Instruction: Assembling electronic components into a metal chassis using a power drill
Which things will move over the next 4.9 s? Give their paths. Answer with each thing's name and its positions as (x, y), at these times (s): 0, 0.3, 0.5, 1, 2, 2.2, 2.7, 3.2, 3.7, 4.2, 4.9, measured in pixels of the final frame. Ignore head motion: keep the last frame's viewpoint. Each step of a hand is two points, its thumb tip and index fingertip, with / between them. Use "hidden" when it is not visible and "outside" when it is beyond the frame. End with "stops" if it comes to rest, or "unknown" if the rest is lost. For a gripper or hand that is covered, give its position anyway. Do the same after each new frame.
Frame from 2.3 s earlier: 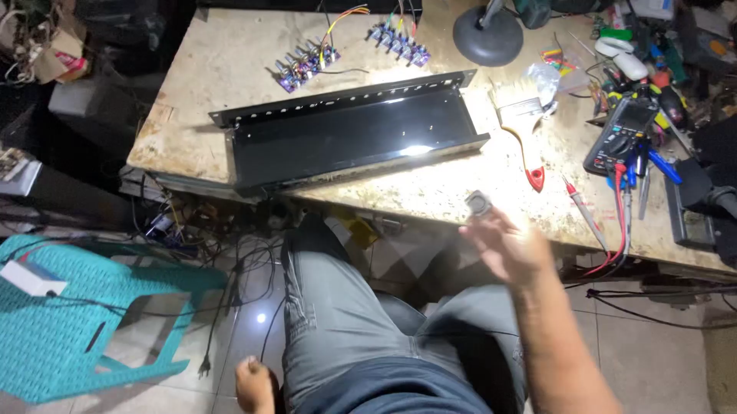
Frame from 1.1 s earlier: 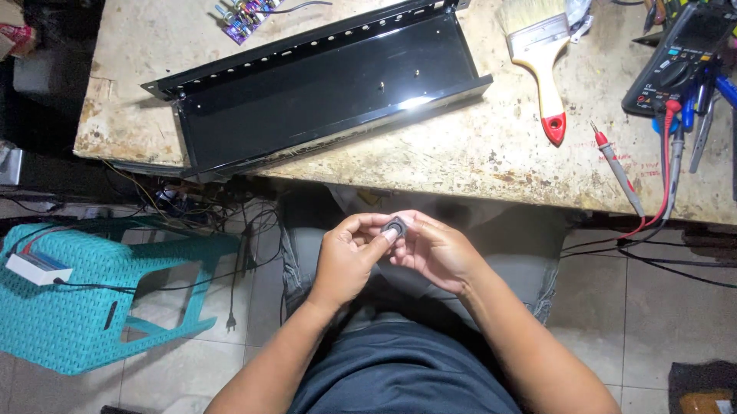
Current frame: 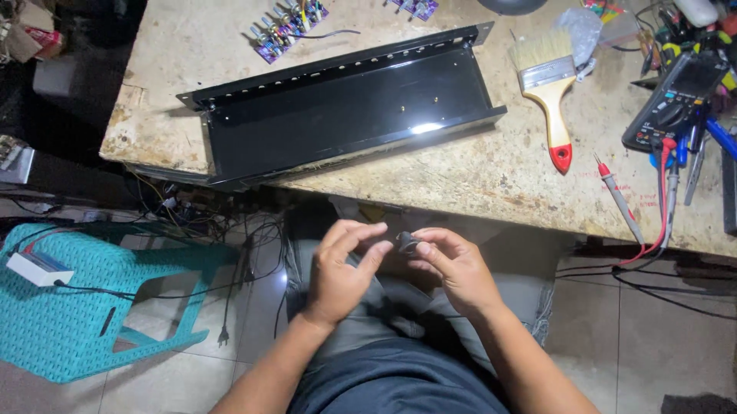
small black XLR socket: (408, 243) (390, 182) (365, 107) (339, 123) hidden hidden (224, 118) (171, 143) (233, 152) hidden hidden
black metal chassis: (346, 109) (346, 109) (346, 109) (346, 109) (352, 146) (338, 140) (336, 128) (343, 131) (351, 131) stops
left hand: (388, 244)/(386, 226) (321, 161)/(330, 144) (308, 120)/(312, 100) (333, 114)/(336, 109) (316, 152)/(336, 151) (314, 145)/(334, 142) (204, 117)/(227, 111) (148, 151)/(179, 140) (218, 159)/(233, 139) (250, 179)/(271, 159) (295, 178)/(316, 159)
right hand: (418, 243)/(415, 235) (398, 186)/(399, 172) (368, 120)/(369, 104) (367, 132)/(367, 109) (389, 138)/(382, 108) (383, 124)/(376, 99) (381, 109)/(372, 88) (386, 117)/(376, 93) (393, 119)/(382, 95) (393, 116)/(382, 93) (391, 122)/(381, 95)

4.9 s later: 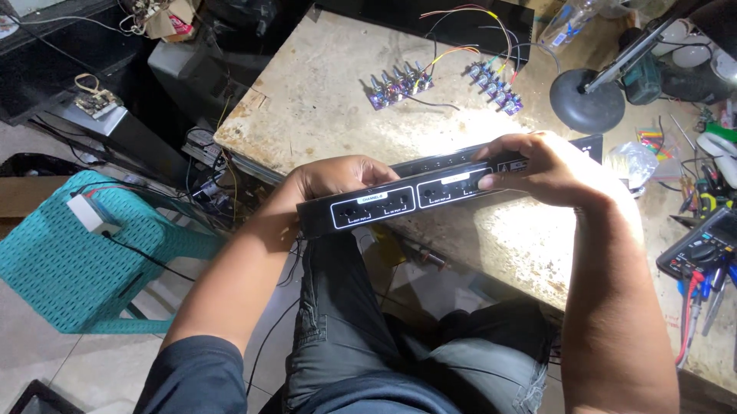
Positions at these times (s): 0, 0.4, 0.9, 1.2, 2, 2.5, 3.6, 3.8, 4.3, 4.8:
black metal chassis: (438, 186) (436, 177) (432, 166) (434, 167) (439, 177) stops
left hand: (387, 209)/(407, 198) (384, 211)/(406, 190) (377, 200)/(401, 177) (376, 197)/(393, 179) (381, 195)/(398, 174) (384, 192)/(401, 171) (384, 189)/(403, 172) (384, 191)/(401, 173) (385, 194)/(403, 175) (389, 191)/(408, 172)
right hand: (482, 188)/(476, 164) (484, 174)/(493, 145) (475, 181)/(499, 126) (477, 181)/(503, 130) (479, 188)/(507, 139) stops

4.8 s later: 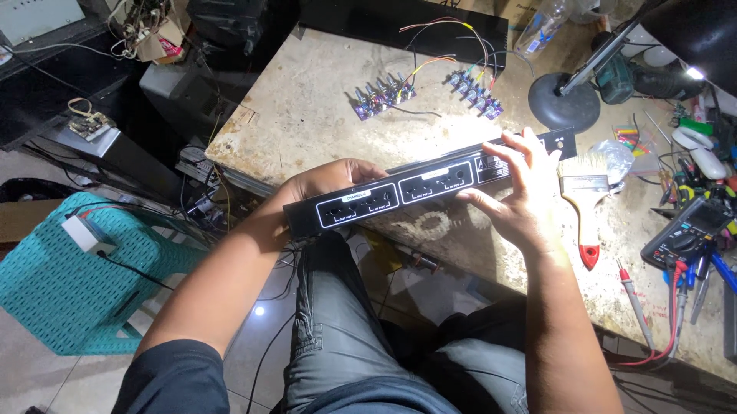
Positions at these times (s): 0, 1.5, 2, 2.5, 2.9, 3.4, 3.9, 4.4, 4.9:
left hand: (376, 199)/(393, 179) (361, 210)/(375, 193) (360, 210)/(374, 192) (350, 189)/(360, 176) (352, 184)/(361, 173) (357, 183)/(366, 174) (358, 182)/(368, 173) (363, 182)/(373, 176) (359, 176)/(369, 173)
right hand: (460, 196)/(485, 147) (462, 199)/(488, 148) (460, 198)/(487, 148) (464, 207)/(491, 158) stops

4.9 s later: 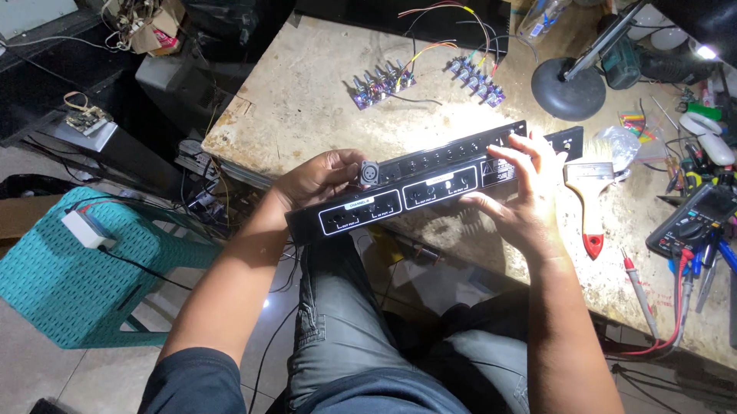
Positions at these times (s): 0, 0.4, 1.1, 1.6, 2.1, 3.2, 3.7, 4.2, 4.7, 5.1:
small black XLR socket: (368, 173) (372, 174) (369, 168) (368, 169) (364, 165) (349, 182) (359, 177) (382, 180) (507, 219) (503, 204)
black metal chassis: (428, 183) (427, 183) (427, 180) (425, 179) (425, 177) (424, 207) (412, 206) (409, 170) (394, 165) (394, 165)
clear plastic bottle: (541, 20) (541, 20) (541, 20) (541, 20) (541, 20) (541, 20) (541, 20) (541, 20) (541, 20) outside
left hand: (357, 168)/(367, 164) (361, 167)/(369, 165) (360, 167)/(369, 164) (360, 167)/(368, 164) (353, 165)/(361, 157) (360, 184)/(363, 187) (346, 173)/(353, 166) (363, 192)/(372, 182) (499, 230)/(499, 220) (492, 214)/(509, 191)
right hand: (463, 200)/(491, 150) (463, 202)/(492, 151) (462, 197)/(492, 147) (462, 196)/(492, 147) (462, 196)/(491, 146) (463, 224)/(480, 178) (452, 224)/(461, 193) (438, 198)/(446, 176) (578, 209)/(595, 189) (548, 10)/outside

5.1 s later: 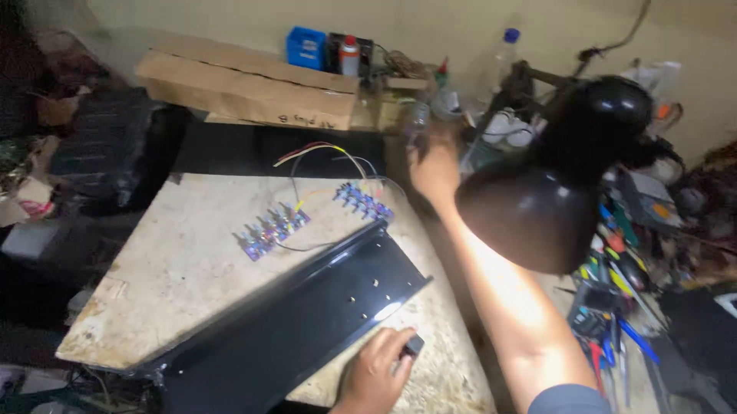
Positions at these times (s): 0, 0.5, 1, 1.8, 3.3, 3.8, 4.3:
clear plastic bottle: (419, 127) (412, 133) (457, 260) (469, 335) (442, 327) (444, 321) (449, 362)
left hand: (406, 358)/(416, 331) (402, 352)/(407, 327) (409, 348)/(405, 332) (416, 352)/(416, 333) (436, 352)/(412, 305) (416, 322)/(414, 296) (410, 331)/(425, 321)
right hand: (413, 147)/(432, 127) (400, 131)/(409, 119) (448, 283)/(458, 262) (461, 366)/(476, 340) (489, 334)/(466, 331) (505, 336)/(489, 332) (503, 403)/(501, 364)

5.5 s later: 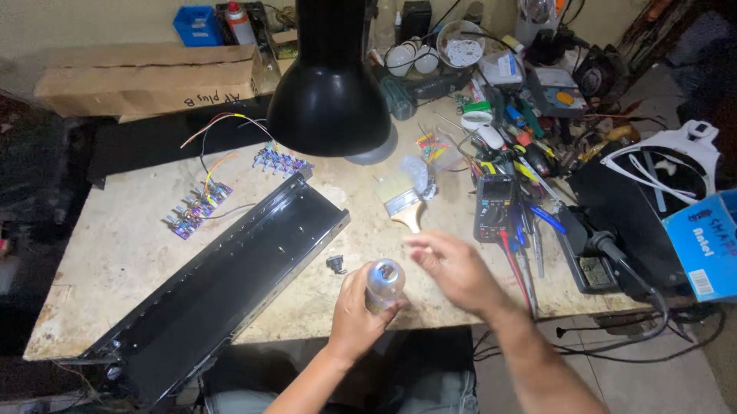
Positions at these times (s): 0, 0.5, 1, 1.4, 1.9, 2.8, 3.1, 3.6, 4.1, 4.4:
small black XLR socket: (336, 265) (336, 265) (336, 265) (336, 265) (336, 265) (336, 265) (334, 262) (351, 294) (348, 316) (340, 325)
clear plastic bottle: (383, 287) (384, 266) (382, 275) (380, 252) (392, 213) stops
teal cordless drill with step bit: (412, 94) (399, 94) (420, 100) (489, 77) (551, 282) (303, 412) outside (321, 390) (318, 383) (318, 383)
left hand: (405, 304)/(378, 264) (406, 280)/(360, 261) (390, 284)/(358, 280) (389, 275)/(360, 251) (399, 243)/(374, 219) (329, 357)/(320, 349) (318, 359)/(308, 346) (344, 347)/(339, 330) stops
right hand: (412, 254)/(402, 241) (423, 98)/(411, 90) (439, 89)/(411, 82) (510, 61)/(487, 39) (636, 305)/(586, 250) (346, 361)/(350, 336) (331, 272)/(338, 249) (346, 305)/(351, 277) (347, 330)/(344, 300) (343, 335)/(335, 313)

